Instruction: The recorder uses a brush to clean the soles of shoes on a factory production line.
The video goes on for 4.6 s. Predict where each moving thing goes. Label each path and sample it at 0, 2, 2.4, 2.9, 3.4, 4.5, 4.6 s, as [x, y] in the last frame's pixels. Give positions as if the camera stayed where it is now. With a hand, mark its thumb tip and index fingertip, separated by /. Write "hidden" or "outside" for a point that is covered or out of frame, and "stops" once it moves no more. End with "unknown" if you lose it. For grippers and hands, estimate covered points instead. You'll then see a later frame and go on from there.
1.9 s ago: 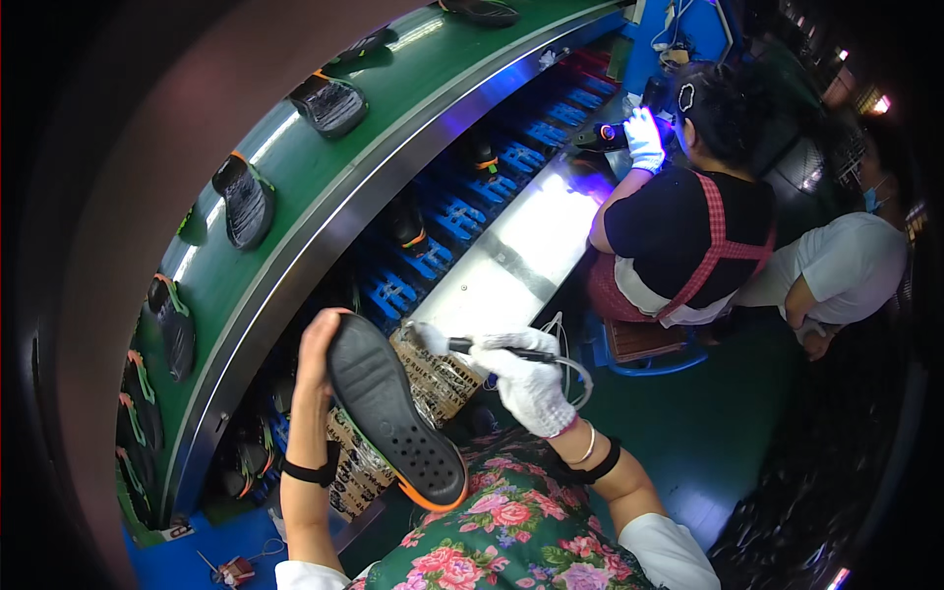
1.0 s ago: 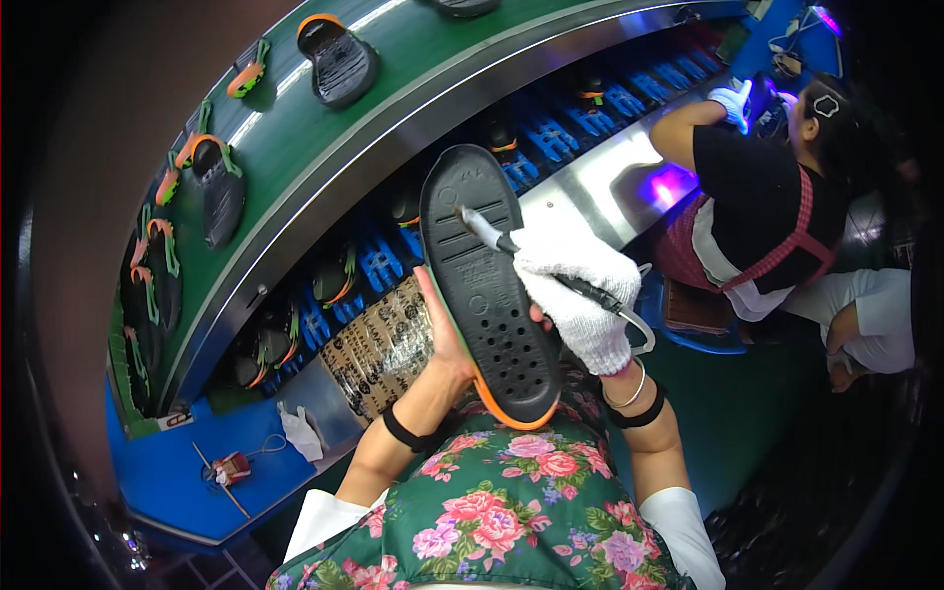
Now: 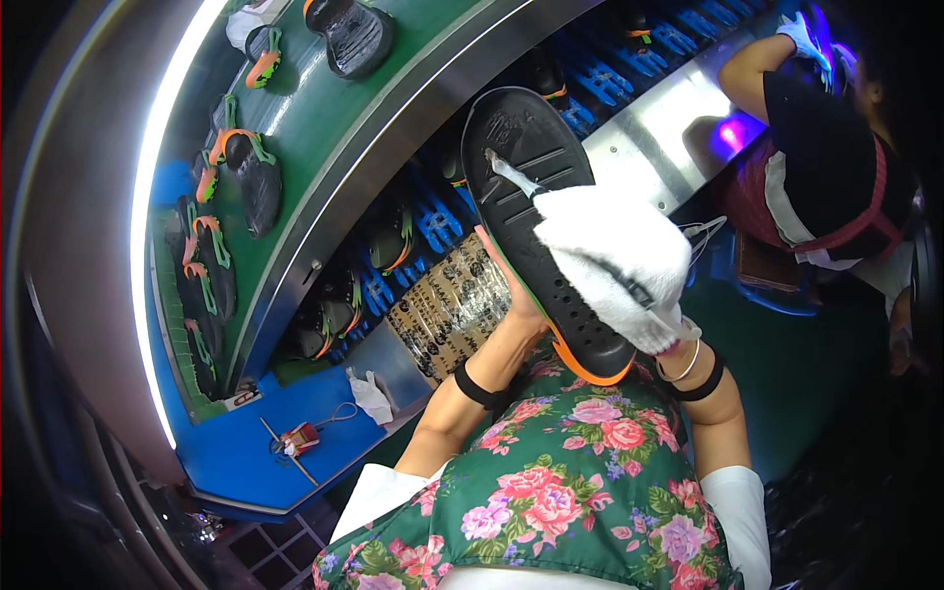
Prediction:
black shoe sole with orange and green trim: [540, 229] [486, 185] [476, 175] [475, 167] [492, 160] [570, 175] [572, 175]
small brush with dark handle and attached tube: [537, 193] [542, 279] [546, 289] [563, 290] [552, 289] [564, 300] [566, 311]
left hand: [477, 234]/[542, 197] [402, 203]/[532, 173] [392, 215]/[526, 177] [388, 208]/[522, 150] [394, 186]/[535, 146] [477, 128]/[598, 145] [478, 129]/[599, 146]
right hand: [569, 261]/[556, 229] [565, 323]/[554, 315] [574, 322]/[566, 316] [592, 313]/[585, 305] [575, 333]/[573, 325] [600, 327]/[588, 322] [603, 332]/[590, 326]

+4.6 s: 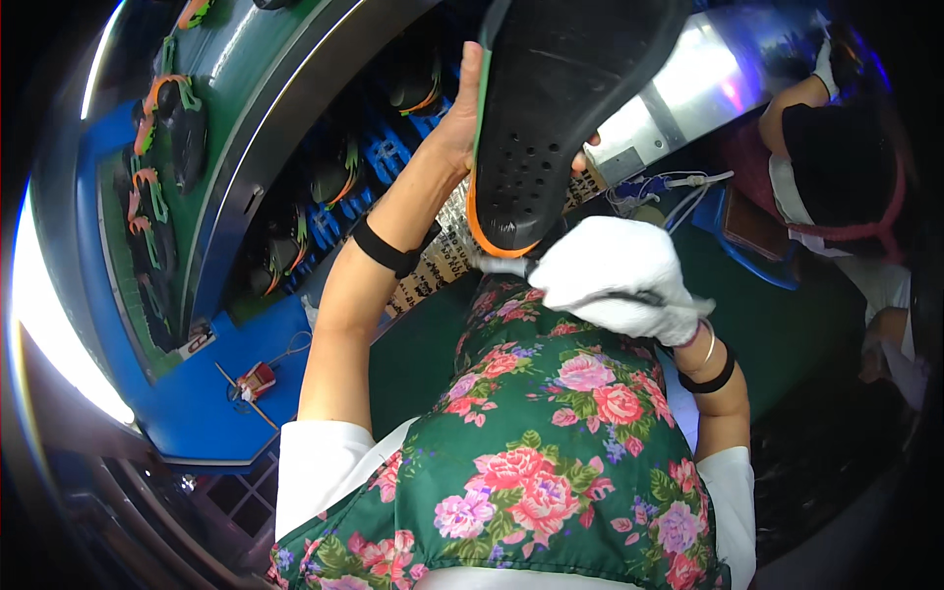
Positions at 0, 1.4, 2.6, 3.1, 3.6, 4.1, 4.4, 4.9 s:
black shoe sole with orange and green trim: [549, 103] [539, 141] [547, 129] [520, 91] [504, 71] [494, 67] [492, 64] [525, 46]
small brush with dark handle and attached tube: [527, 268] [595, 160] [557, 100] [567, 89] [522, 176] [558, 173] [568, 179] [574, 170]
left hand: [434, 43]/[587, 74] [443, 135]/[548, 116] [482, 139]/[569, 131] [458, 101]/[570, 85] [443, 93]/[577, 59] [427, 86]/[569, 41] [420, 81]/[561, 33] [432, 55]/[596, 31]
right hand: [569, 297]/[555, 291] [613, 193]/[609, 182] [590, 157]/[581, 136] [583, 169]/[569, 142] [567, 218]/[561, 210] [569, 247]/[558, 232] [585, 242]/[580, 233] [597, 233]/[593, 217]

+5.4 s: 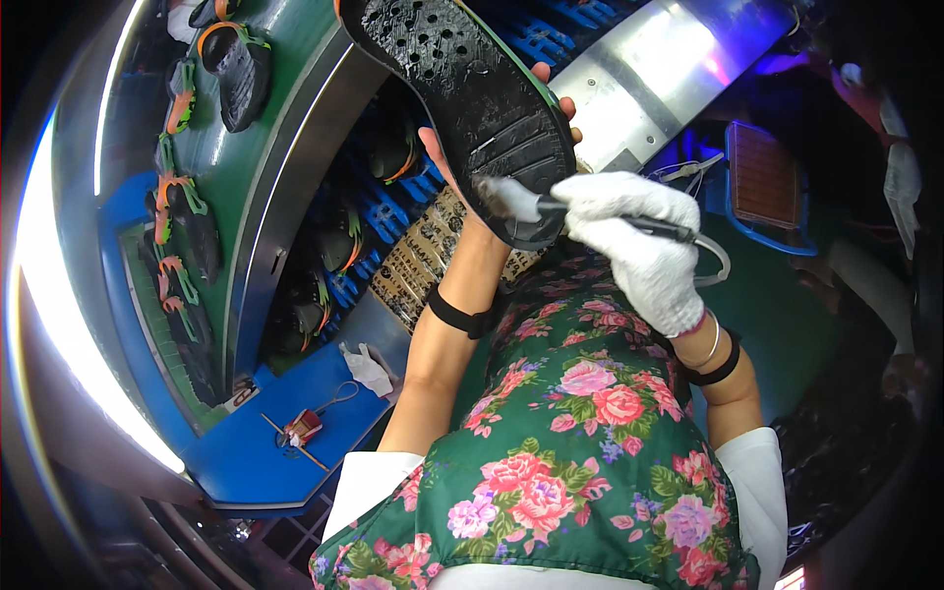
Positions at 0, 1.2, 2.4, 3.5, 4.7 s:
black shoe sole with orange and green trim: [475, 106] [589, 122] [551, 111] hidden hidden
small brush with dark handle and attached tube: [558, 208] [556, 227] [587, 139] [684, 145] [655, 118]
left hand: [410, 128]/[521, 62] [509, 92]/[558, 108] [484, 109]/[563, 105] unknown
right hand: [580, 228]/[573, 218] [593, 287]/[574, 281] [603, 175]/[596, 160] [694, 159]/[691, 144] [667, 132]/[657, 109]

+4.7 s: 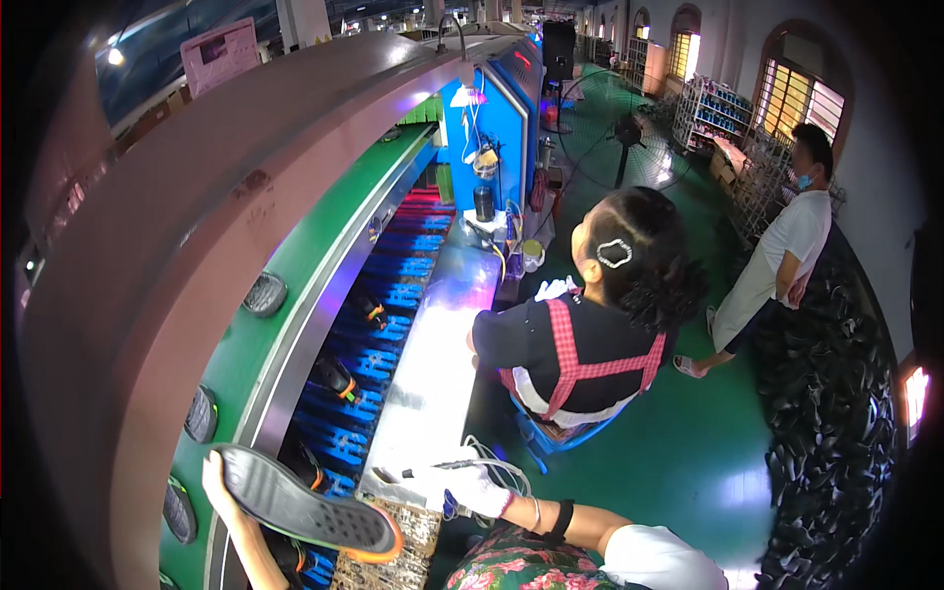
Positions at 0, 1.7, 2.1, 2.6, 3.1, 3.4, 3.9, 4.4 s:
black shoe sole with orange and green trim: [307, 506] [373, 522] [365, 520] [373, 519] [372, 517] [356, 526] [357, 511] [362, 517]
small brush with dark handle and attached tube: [413, 473] [325, 527] [329, 511] [344, 515] [365, 545] [352, 544] [354, 512] [355, 517]
left hand: [209, 455]/[218, 453] [334, 552]/[359, 514] [325, 544]/[358, 502] [334, 543]/[374, 506] [356, 546]/[377, 522] [323, 545]/[363, 512] [316, 532]/[345, 494] [320, 537]/[347, 500]
right hand: [421, 477]/[413, 467] [363, 546]/[340, 532] [366, 541]/[346, 531] [377, 552]/[366, 528] [390, 563]/[373, 556] [388, 556]/[365, 537] [386, 534]/[373, 521] [375, 524]/[363, 511]

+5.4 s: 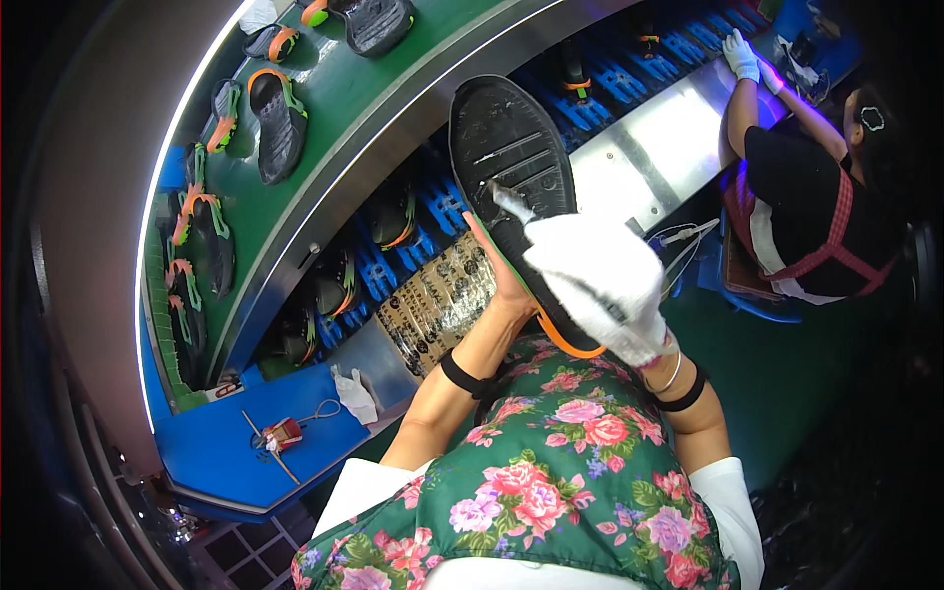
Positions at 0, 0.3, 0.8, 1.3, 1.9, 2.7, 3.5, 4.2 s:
black shoe sole with orange and green trim: [524, 209] [518, 204] [504, 196] [513, 190] [505, 171] [466, 167] [474, 147] [490, 147]
small brush with dark handle and attached tube: [529, 218] [538, 219] [529, 258] [551, 273] [564, 278] [554, 281] [567, 278] [563, 269]
left hand: [461, 221]/[550, 197] [452, 212]/[557, 191] [441, 206]/[555, 189] [432, 200]/[566, 185] [412, 190]/[560, 162] [377, 194]/[525, 162] [376, 181]/[532, 148] [393, 162]/[539, 132]
right hand: [557, 281]/[542, 258] [561, 280]/[545, 264] [563, 287]/[554, 276] [577, 321]/[564, 311] [591, 329]/[581, 322] [575, 315]/[573, 307] [592, 309]/[592, 301] [590, 304]/[586, 300]

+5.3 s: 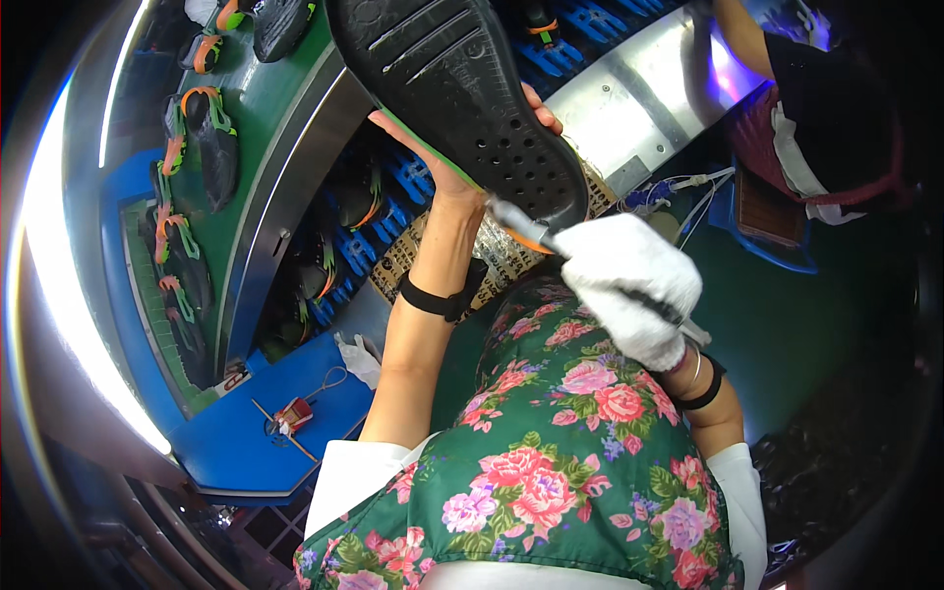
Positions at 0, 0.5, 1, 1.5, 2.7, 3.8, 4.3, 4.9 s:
black shoe sole with orange and green trim: [460, 100] [488, 112] [554, 127] [603, 133] [543, 164] [560, 181] [527, 159] [498, 127]
small brush with dark handle and attached tube: [547, 239] [561, 229] [545, 268] [561, 235] [577, 189] [556, 114] [525, 164] [532, 167]
left hand: [356, 134]/[510, 83] [358, 122]/[524, 69] [440, 86]/[585, 90] [535, 71]/[612, 131] [470, 177]/[525, 159] [505, 201]/[578, 178] [474, 176]/[566, 153] [445, 140]/[557, 97]
right hand: [582, 276]/[575, 274] [588, 275]/[585, 269] [584, 308]/[561, 297] [597, 292]/[570, 284] [602, 228]/[596, 203] [599, 202]/[572, 162] [569, 221]/[547, 203] [565, 232]/[548, 214]

